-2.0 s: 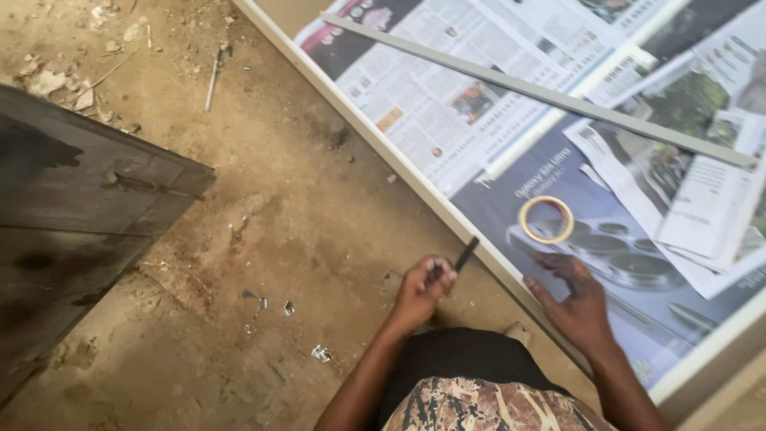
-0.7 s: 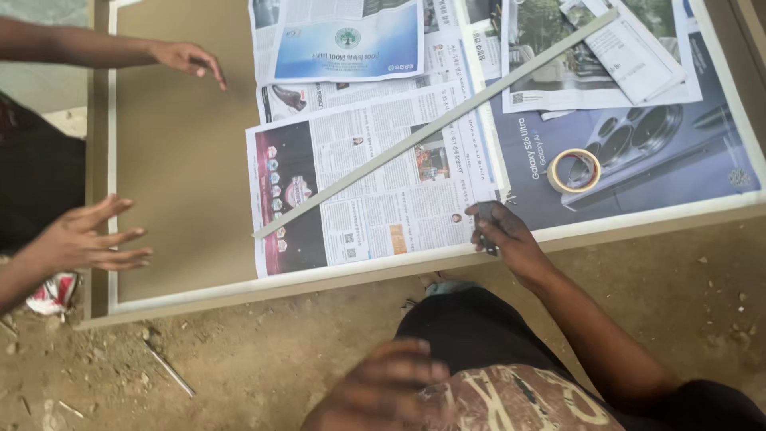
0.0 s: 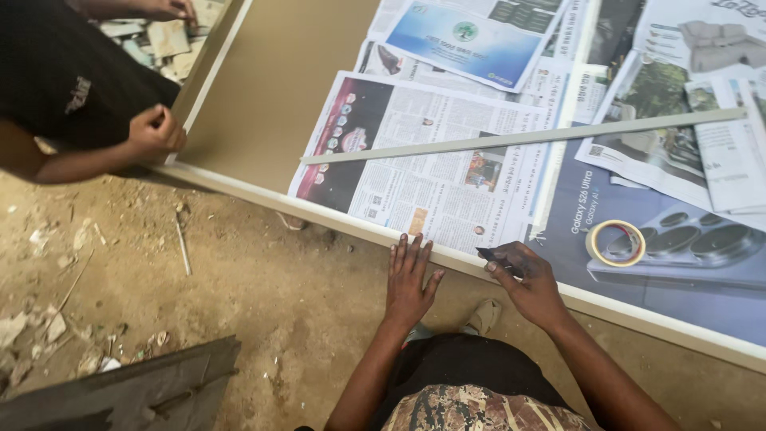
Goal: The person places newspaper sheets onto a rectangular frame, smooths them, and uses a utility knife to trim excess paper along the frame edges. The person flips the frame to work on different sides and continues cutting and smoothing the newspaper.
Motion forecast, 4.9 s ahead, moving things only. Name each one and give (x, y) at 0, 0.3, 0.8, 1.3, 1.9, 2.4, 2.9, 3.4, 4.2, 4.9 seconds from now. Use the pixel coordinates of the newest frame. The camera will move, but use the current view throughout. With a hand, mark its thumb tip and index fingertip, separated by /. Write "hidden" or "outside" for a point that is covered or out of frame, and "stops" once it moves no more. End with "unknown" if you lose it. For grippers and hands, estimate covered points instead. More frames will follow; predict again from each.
utility knife blade: (494, 257) (460, 282) (616, 259) (602, 245) (514, 274) (739, 379) outside outside outside outside
roll of masking tape: (615, 244) (615, 244) (621, 239) (607, 235) (471, 236) (517, 138) stops
newspaper sheet with blue tree-logo ad: (479, 30) (479, 30) (479, 30) (479, 30) (479, 30) (479, 30) (479, 30) (479, 30) (479, 30) (414, 68)
left hand: (441, 272)/(430, 246) (461, 284)/(460, 262) (310, 203)/(305, 188) (422, 247)/(430, 237) (464, 250)/(471, 241) (457, 207)/(406, 185) (609, 259)/(577, 227) (594, 264)/(544, 250) outside (482, 28)/(477, 44)
right hand: (490, 267)/(489, 261) (470, 288)/(467, 273) (589, 255)/(602, 242) (587, 248)/(601, 235) (488, 280)/(500, 256) (746, 380)/(737, 359) outside outside outside outside

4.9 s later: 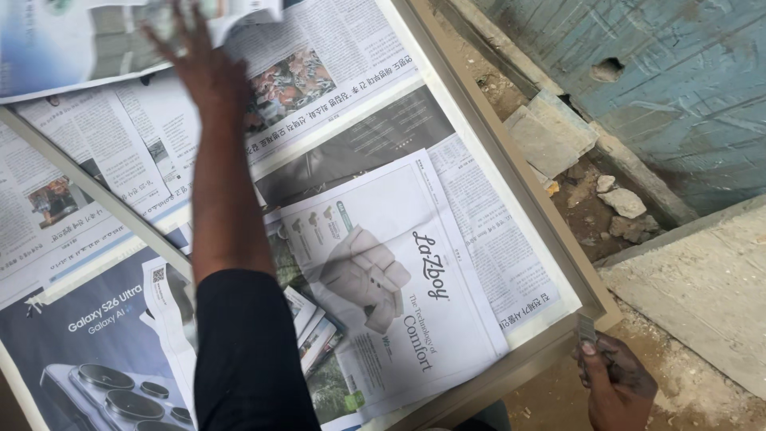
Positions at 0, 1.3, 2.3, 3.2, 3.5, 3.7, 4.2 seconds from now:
utility knife blade: (586, 334) (420, 59) (405, 20) (396, 78) (378, 45) (375, 33) (368, 38)
newspaper sheet with blue tree-logo ad: (120, 36) outside stops
left hand: (248, 58)/(237, 72) (413, 84)/(399, 46) (406, 80)/(397, 46) (399, 94)/(406, 87) (369, 54)/(372, 42) (370, 44)/(371, 32) (363, 41)/(363, 35)
right hand: (587, 347)/(587, 336) (426, 94)/(426, 68) (417, 44)/(413, 28) (412, 130)/(412, 111) (505, 230)/(510, 199) (519, 251)/(522, 220) (509, 259)/(507, 237)

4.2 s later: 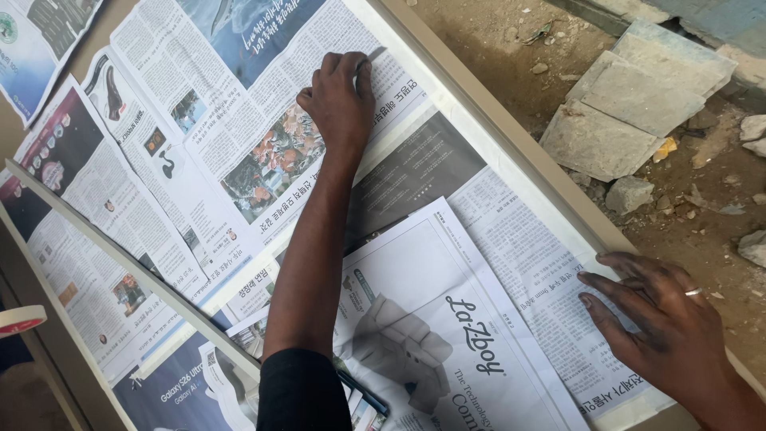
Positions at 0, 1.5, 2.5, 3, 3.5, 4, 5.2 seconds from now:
utility knife blade: (370, 60) (406, 61) (454, 112) (472, 136) (496, 162) (518, 192) (464, 241)
newspaper sheet with La-Z-Boy sofa ad: (383, 359) (383, 359) (383, 359) (383, 359) (383, 359) (383, 359) (343, 375)
left hand: (365, 66)/(364, 58) (384, 96)/(399, 56) (431, 154)/(446, 110) (448, 162)/(465, 133) (476, 184)/(488, 157) (490, 208)/(506, 187) (465, 241)/(459, 235)
right hand: (595, 309)/(588, 279) (578, 326)/(569, 292) (578, 329)/(562, 294) (575, 328)/(558, 298) (574, 327)/(558, 299) (570, 322)/(558, 298) outside/(466, 356)

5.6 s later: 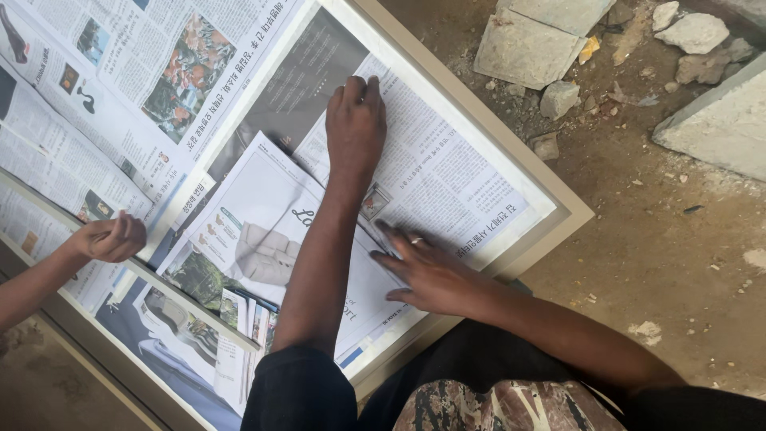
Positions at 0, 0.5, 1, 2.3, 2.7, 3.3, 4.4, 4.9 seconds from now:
utility knife blade: (377, 100) (400, 74) (417, 89) (524, 194) (537, 208) (527, 221) (462, 276) (451, 252)
left hand: (376, 97)/(371, 75) (388, 100)/(388, 71) (407, 122)/(407, 89) (502, 225)/(512, 194) (509, 233)/(522, 204) (493, 235)/(505, 224) (435, 275)/(423, 276) (424, 286)/(431, 279)
right hand: (390, 301)/(374, 253) (502, 274)/(494, 244) (487, 261)/(480, 247) (613, 244)/(610, 240) (616, 248)/(613, 241) (629, 263)/(628, 258) (574, 363)/(568, 361) (563, 376)/(556, 373)

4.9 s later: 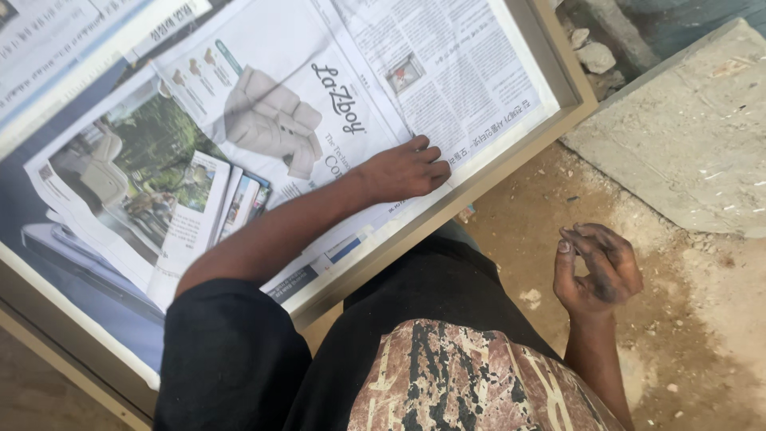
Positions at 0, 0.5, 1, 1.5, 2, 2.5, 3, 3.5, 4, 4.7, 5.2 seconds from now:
utility knife blade: (469, 140) (475, 97) outside outside outside outside outside outside outside outside outside
left hand: (428, 181)/(435, 176) (469, 118)/(474, 108) outside outside stops
right hand: (570, 236)/(568, 231) (461, 154)/(479, 101) outside outside outside outside outside outside outside outside outside

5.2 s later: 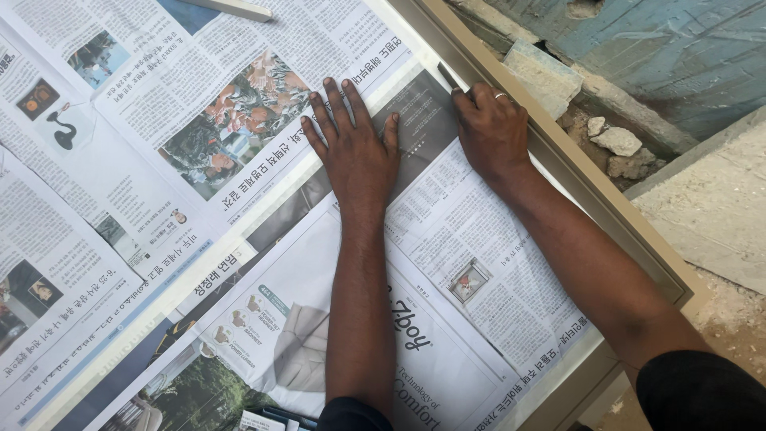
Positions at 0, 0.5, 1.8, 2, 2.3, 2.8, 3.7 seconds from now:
left hand: (393, 115)/(344, 86) (393, 116)/(343, 87) (407, 98)/(353, 77) (409, 98)/(356, 77) (409, 98)/(363, 83) (411, 98)/(373, 90) (410, 99)/(374, 95)
right hand: (458, 107)/(458, 98) (470, 117)/(469, 106) (468, 65)/(457, 55) (470, 68)/(458, 58) (467, 67)/(459, 63) (459, 67)/(453, 69) (468, 74)/(457, 82)

